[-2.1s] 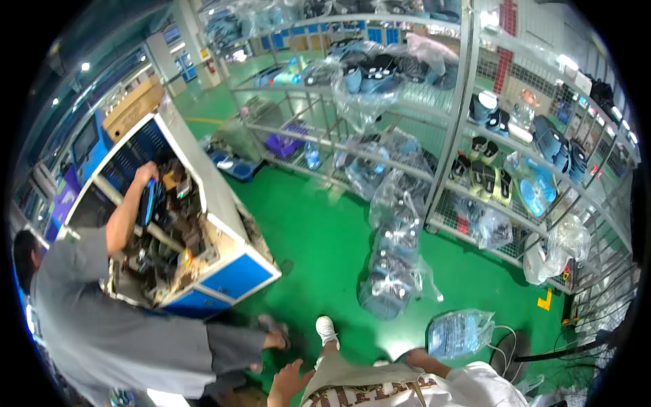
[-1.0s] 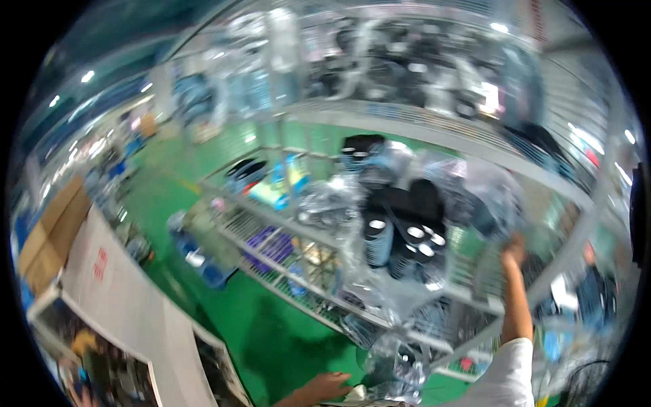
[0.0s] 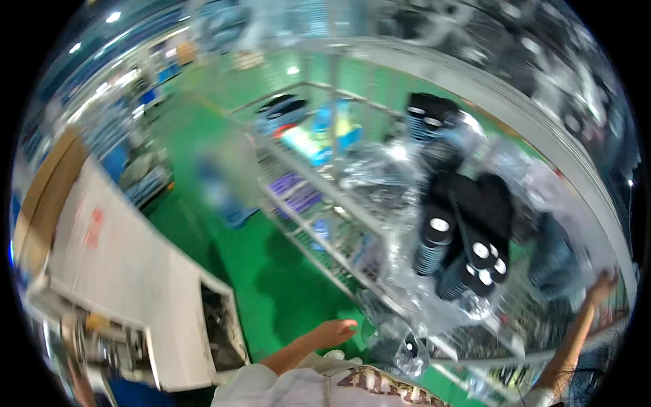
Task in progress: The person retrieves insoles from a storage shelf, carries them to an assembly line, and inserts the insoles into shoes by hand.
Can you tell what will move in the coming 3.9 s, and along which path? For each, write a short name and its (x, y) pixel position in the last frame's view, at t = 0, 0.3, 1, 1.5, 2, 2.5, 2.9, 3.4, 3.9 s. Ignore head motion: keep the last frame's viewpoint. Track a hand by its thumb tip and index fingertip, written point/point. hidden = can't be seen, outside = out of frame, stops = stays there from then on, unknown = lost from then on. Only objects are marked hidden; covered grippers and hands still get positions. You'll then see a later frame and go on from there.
clear plastic bag: (544, 229) (567, 301) (571, 317) (546, 329) (546, 331) (540, 340) (548, 335) (540, 320) (543, 312)
stack of black and blue insoles: hidden hidden (549, 361) (549, 361) (549, 361) (549, 361) (547, 348) (548, 337) (552, 334)
left hand: (354, 335)/(354, 325) (449, 355)/(467, 345) (513, 364)/(515, 362) (530, 321)/(531, 316) (543, 307)/(539, 307) (544, 312)/(541, 296) (559, 304)/(557, 316) (552, 280)/(547, 292) (554, 275)/(545, 288)
right hand: (604, 270)/(611, 268) (609, 328)/(604, 328) (542, 374)/(548, 352) (551, 367)/(551, 364) (566, 339)/(563, 342) (541, 375)/(548, 365) (565, 329)/(547, 334) (576, 325)/(553, 335) (571, 310)/(547, 312)

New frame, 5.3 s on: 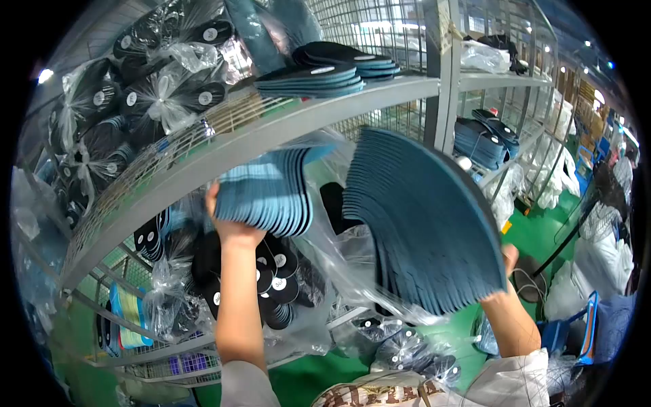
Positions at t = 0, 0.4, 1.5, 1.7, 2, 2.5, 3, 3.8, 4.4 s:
stack of black and blue insoles: (264, 193) (239, 260) (147, 367) (162, 406) (528, 374) (579, 379) hidden hidden hidden
stack of black and blue insoles: (427, 224) (507, 234) (477, 374) (513, 388) outside outside hidden hidden hidden
left hand: (211, 181)/(239, 162) (218, 282)/(249, 261) outside outside (516, 392)/(516, 386) (579, 380)/(577, 381) unknown
right hand: (504, 238)/(464, 227) (502, 295)/(482, 256) outside/(483, 388) outside/(514, 402) outside unknown

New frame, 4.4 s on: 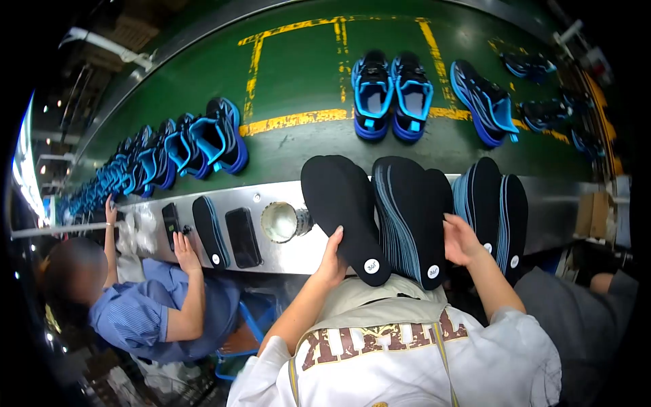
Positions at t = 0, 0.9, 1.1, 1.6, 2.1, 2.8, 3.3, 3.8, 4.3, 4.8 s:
stack of black and blue insoles: (344, 214) (352, 206) (342, 204) (368, 197) (377, 206) (401, 195) stops
stack of black and blue insoles: (409, 219) (415, 219) (418, 216) (412, 212) (425, 213) (445, 194) stops
black and blue sneaker: (372, 97) (372, 97) (372, 97) (372, 97) (372, 97) (372, 97) (372, 80) (381, 83) (393, 93) (385, 94)
black insole with blue underside: hidden hidden hidden hidden hidden hidden (391, 189) (448, 88) (412, 83) (397, 87)
left hand: (335, 227)/(357, 226) (341, 213)/(347, 211) (334, 209)/(344, 212) (345, 212)/(367, 203) (358, 220)/(370, 215) (262, 238)/(253, 223) (392, 124)/(404, 108) (411, 87)/(402, 60) (385, 55)/(384, 67) (386, 57)/(379, 59)
right hand: (443, 218)/(424, 221) (433, 212)/(417, 207) (436, 211)/(419, 203) (437, 203)/(411, 201) (449, 207)/(424, 211) (392, 236)/(410, 211) (396, 248)/(416, 212) (481, 127)/(486, 131) (437, 95)/(440, 98) (399, 101)/(404, 97)

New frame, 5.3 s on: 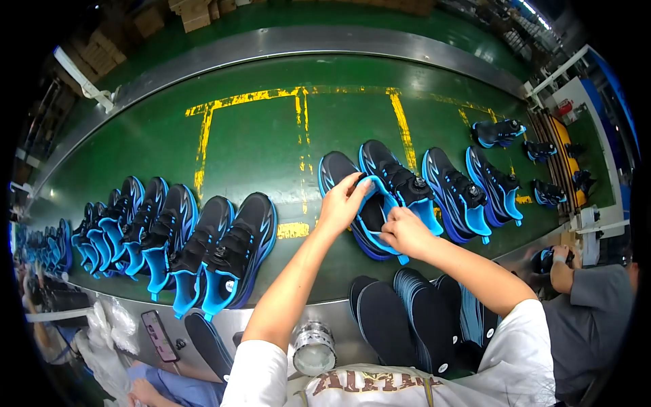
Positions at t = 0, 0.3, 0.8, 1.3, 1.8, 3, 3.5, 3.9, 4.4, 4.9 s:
black and blue sneaker: (358, 206) (357, 205) (361, 207) (350, 191) (354, 200) (347, 212) (346, 214) (341, 204) stops
black and blue sneaker: (399, 185) (399, 185) (399, 185) (399, 185) (399, 185) (399, 185) (399, 185) (399, 185) (396, 191) (394, 198)
black insole with blue underside: (373, 216) (370, 211) (377, 211) (377, 217) (378, 223) (357, 233) (353, 227) (349, 219) stops
black insole with blue underside: hidden hidden hidden hidden hidden hidden (463, 312) (482, 299) (493, 251) (416, 203)
left hand: (367, 184)/(360, 177) (363, 182)/(358, 175) (370, 184)/(362, 177) (375, 204)/(384, 191) (374, 200)/(364, 177) (345, 197)/(337, 181) (339, 184)/(331, 186) (323, 216)/(318, 225) (427, 191)/(417, 163) (411, 172)/(401, 182)
right hand: (383, 238)/(386, 236) (370, 227)/(371, 225) (386, 236)/(378, 232) (357, 223)/(349, 210) (377, 252)/(396, 247) (442, 299)/(445, 283) (460, 348)/(475, 322) (491, 331)/(493, 318) (495, 247)/(492, 249) (420, 218)/(420, 218)

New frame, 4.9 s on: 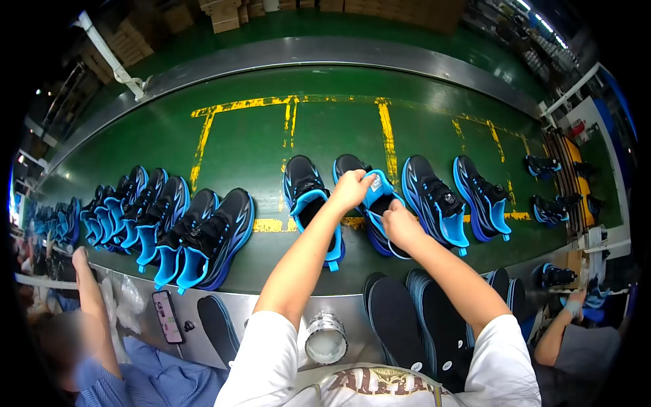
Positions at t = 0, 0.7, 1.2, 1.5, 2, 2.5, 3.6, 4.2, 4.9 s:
black insole with blue underside: (381, 207) (379, 211) (373, 214) (374, 213) (385, 219) (383, 221) (380, 220) (392, 228) (389, 221)
black insole with blue underside: hidden hidden hidden hidden hidden hidden (436, 314) (451, 317) (496, 235)
left hand: (375, 175)/(366, 185) (374, 176)/(365, 188) (376, 177)/(365, 190) (373, 178)/(369, 166) (379, 204)/(369, 183) (371, 195)/(368, 189) (373, 201)/(369, 187) (406, 221)/(400, 222) (458, 209)/(454, 187)
right hand: (384, 222)/(386, 223) (383, 216)/(385, 216) (386, 229)/(384, 226) (389, 236)/(388, 232) (405, 247)/(409, 245) (401, 260)/(408, 243) (433, 352)/(450, 327) (453, 361)/(468, 331) (513, 255)/(514, 257)

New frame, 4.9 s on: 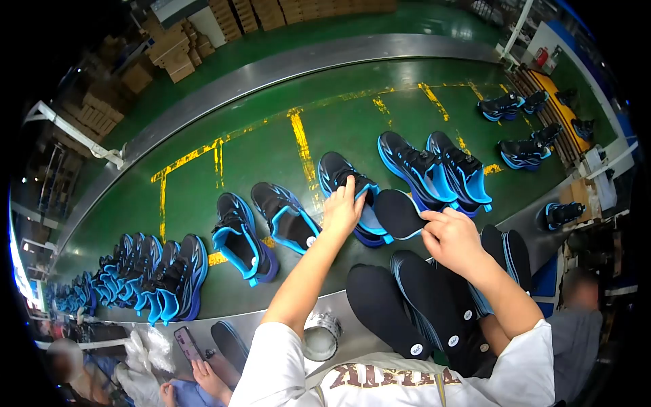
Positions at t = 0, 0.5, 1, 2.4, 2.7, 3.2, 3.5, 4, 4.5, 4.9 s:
black insole with blue underside: (400, 215) (360, 199) (359, 200) hidden hidden hidden hidden (365, 220) (370, 206) (367, 222)
left hand: (365, 196)/(350, 175) (354, 172)/(344, 186) (348, 174)/(339, 176) (352, 191)/(346, 179) (354, 184)/(349, 176) (348, 182)/(343, 174) (351, 184)/(344, 174) (349, 198)/(342, 185) (344, 177)/(344, 176) (365, 185)/(363, 186)
right hand: (428, 233)/(433, 234) (364, 210)/(369, 211) (371, 220)/(375, 218) (359, 236)/(369, 227) (345, 229)/(341, 209) (360, 250)/(365, 221) (358, 248)/(365, 227) (387, 250)/(385, 242) (392, 240)/(385, 224) (463, 252)/(459, 231)

